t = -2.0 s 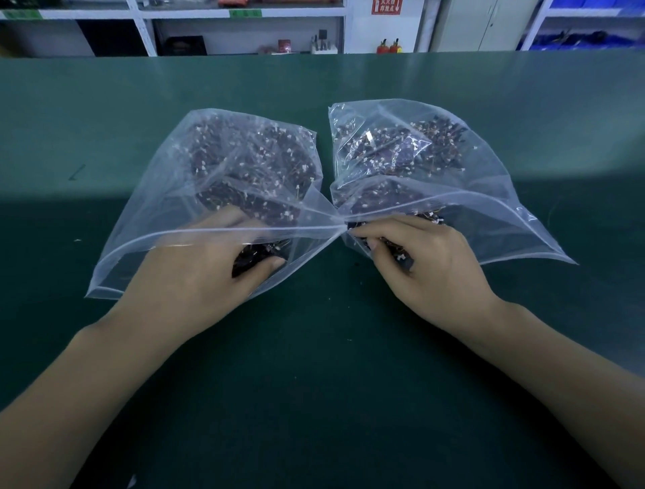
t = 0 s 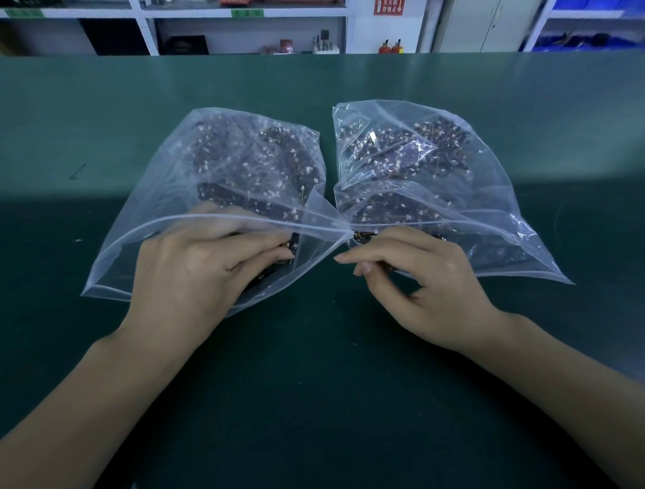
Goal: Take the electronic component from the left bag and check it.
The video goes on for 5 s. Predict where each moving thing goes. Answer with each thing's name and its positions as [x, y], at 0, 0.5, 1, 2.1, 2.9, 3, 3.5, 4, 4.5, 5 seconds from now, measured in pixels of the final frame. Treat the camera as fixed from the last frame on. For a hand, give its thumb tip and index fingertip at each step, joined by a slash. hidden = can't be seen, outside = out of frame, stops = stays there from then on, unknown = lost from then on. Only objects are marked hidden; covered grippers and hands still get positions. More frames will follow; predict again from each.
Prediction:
small black circuit board with wires: hidden hidden [337, 271] [346, 260] [338, 272] [338, 268] [342, 272] [340, 271] [338, 276] [365, 240]

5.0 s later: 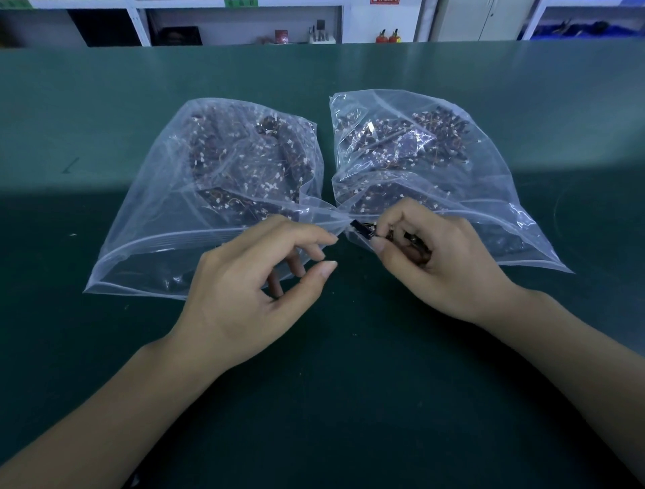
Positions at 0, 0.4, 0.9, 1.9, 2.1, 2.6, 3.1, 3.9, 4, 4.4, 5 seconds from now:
small black circuit board with wires: [365, 230] [379, 231] hidden hidden hidden hidden hidden hidden hidden hidden hidden
small black circuit board with wires: hidden hidden hidden [344, 246] [340, 247] [340, 252] [343, 256] [377, 218] [377, 216] [380, 219] hidden
left hand: [323, 259]/[328, 240] [317, 259]/[324, 256] [316, 255]/[321, 258] [323, 255]/[327, 257] [322, 248]/[324, 237] [323, 248]/[314, 252] [325, 252]/[316, 259] [314, 241]/[295, 271] [304, 234]/[273, 275] [280, 242]/[289, 229] [276, 255]/[281, 250]
right hand: [380, 239]/[388, 241] [392, 236]/[396, 237] [407, 225]/[388, 228] [360, 243]/[341, 232] [362, 241]/[340, 238] [359, 251]/[357, 242] [355, 255]/[357, 251] [390, 221]/[387, 217] [394, 220]/[391, 214] [401, 228]/[395, 223] [405, 225]/[403, 210]

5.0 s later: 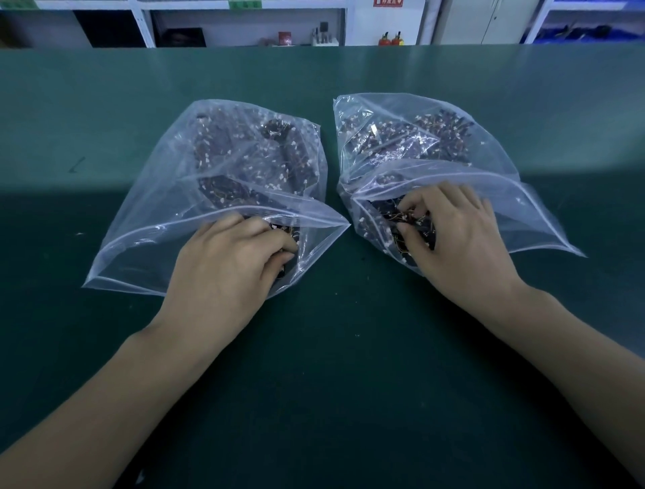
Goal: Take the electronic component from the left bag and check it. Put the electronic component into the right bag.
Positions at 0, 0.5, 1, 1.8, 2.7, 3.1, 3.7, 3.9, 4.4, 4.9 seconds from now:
small black circuit board with wires: hidden hidden [347, 273] [358, 252] [354, 260] [355, 264] [389, 227] hidden hidden hidden
small black circuit board with wires: hidden hidden [312, 310] [312, 310] [312, 310] [312, 310] [312, 310] [312, 310] [304, 314] [340, 291]
left hand: [280, 256]/[285, 251] [298, 232]/[301, 229] [338, 265]/[340, 254] [323, 248]/[316, 250] [329, 254]/[323, 257] [330, 257]/[328, 260] [336, 260]/[318, 277] [345, 295]/[311, 294] [338, 318]/[325, 308] [329, 294]/[333, 287]
right hand: [408, 227]/[406, 212] [388, 245]/[380, 237] [355, 270]/[349, 245] [363, 259]/[367, 254] [359, 260]/[367, 259] [356, 271]/[363, 250] [400, 228]/[395, 217] [397, 235]/[390, 228] [388, 243]/[389, 239] [377, 237]/[378, 246]

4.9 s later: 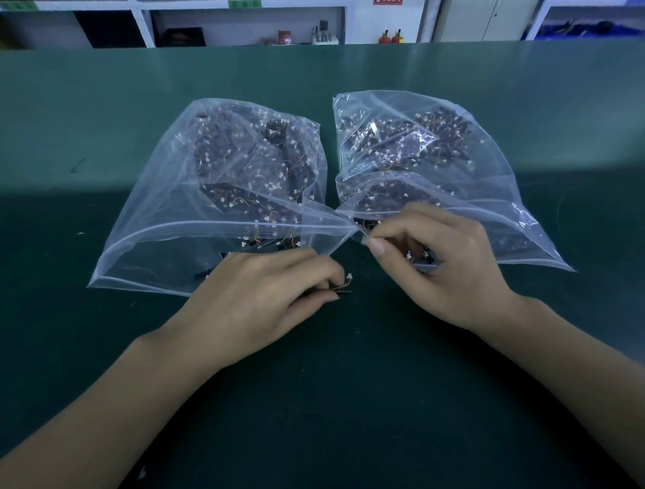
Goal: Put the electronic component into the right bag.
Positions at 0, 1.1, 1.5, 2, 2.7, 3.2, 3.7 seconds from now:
small black circuit board with wires: [340, 288] [352, 251] [350, 253] [353, 253] [352, 248] [382, 217] hidden
left hand: [329, 291]/[333, 285] [324, 249]/[316, 252] [321, 247]/[319, 249] [322, 246]/[318, 251] [335, 252]/[295, 273] [288, 251]/[284, 239] [290, 259]/[280, 256]
right hand: [377, 235]/[378, 244] [365, 252]/[364, 247] [363, 255]/[362, 252] [363, 253]/[363, 252] [367, 247]/[359, 237] [403, 219]/[393, 217] [419, 224]/[401, 211]

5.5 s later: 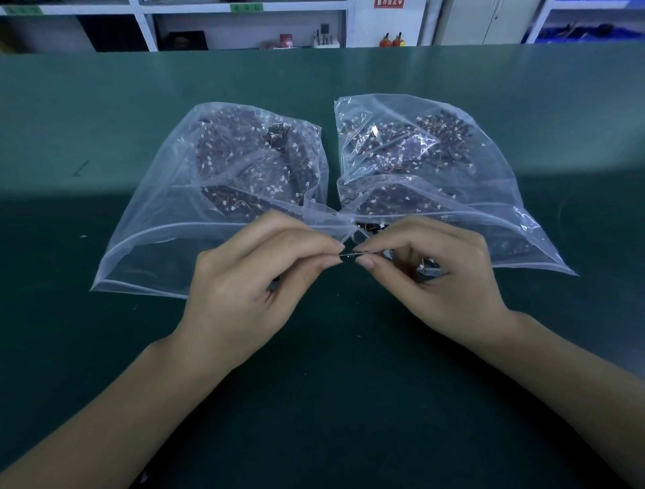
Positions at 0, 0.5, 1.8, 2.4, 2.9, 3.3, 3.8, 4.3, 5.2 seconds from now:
small black circuit board with wires: [351, 255] [346, 259] [351, 267] [400, 242] hidden hidden hidden hidden hidden
left hand: [322, 248]/[332, 243] [329, 253]/[320, 251] [335, 260]/[326, 264] [298, 227]/[263, 272] [296, 258]/[287, 249] [286, 259]/[283, 232] [270, 244]/[284, 229] [280, 231]/[287, 229] [278, 220]/[292, 213]
right hand: [367, 252]/[367, 250] [365, 256]/[367, 253] [359, 268]/[364, 264] [398, 243]/[412, 244] [392, 240]/[388, 239] [393, 238]/[389, 239] [385, 241]/[380, 242] [379, 245]/[374, 244] [373, 251]/[368, 249]

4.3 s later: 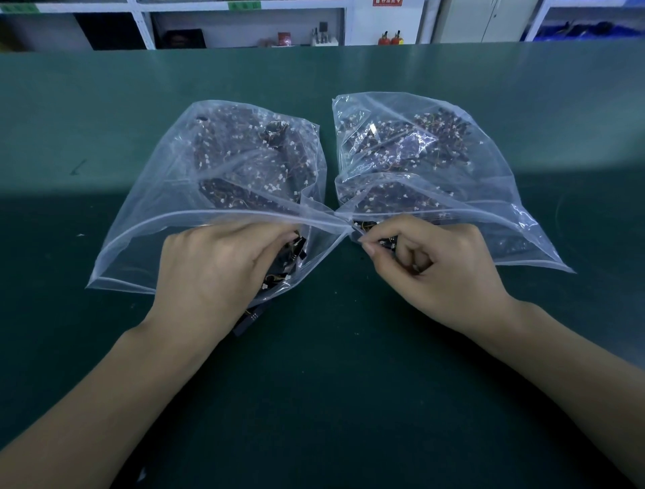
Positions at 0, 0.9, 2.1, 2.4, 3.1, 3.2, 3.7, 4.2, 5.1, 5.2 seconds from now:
small black circuit board with wires: hidden hidden [352, 254] [348, 255] [343, 261] [342, 260] [342, 260] [346, 266] [387, 237] hidden
left hand: [278, 229]/[285, 227] [275, 218]/[289, 211] [335, 265]/[319, 244] [325, 250]/[312, 237] [321, 256]/[316, 259] [321, 254]/[316, 256] [321, 254]/[316, 258] [331, 266]/[328, 257] [294, 236]/[291, 247] [298, 244]/[297, 241]
right hand: [377, 243]/[371, 242] [371, 248]/[365, 247] [368, 253]/[368, 247] [365, 256]/[367, 248] [365, 255]/[365, 252] [364, 257]/[364, 252] [363, 258]/[363, 255] [358, 258]/[355, 253] [400, 239]/[391, 237] [404, 237]/[385, 235]

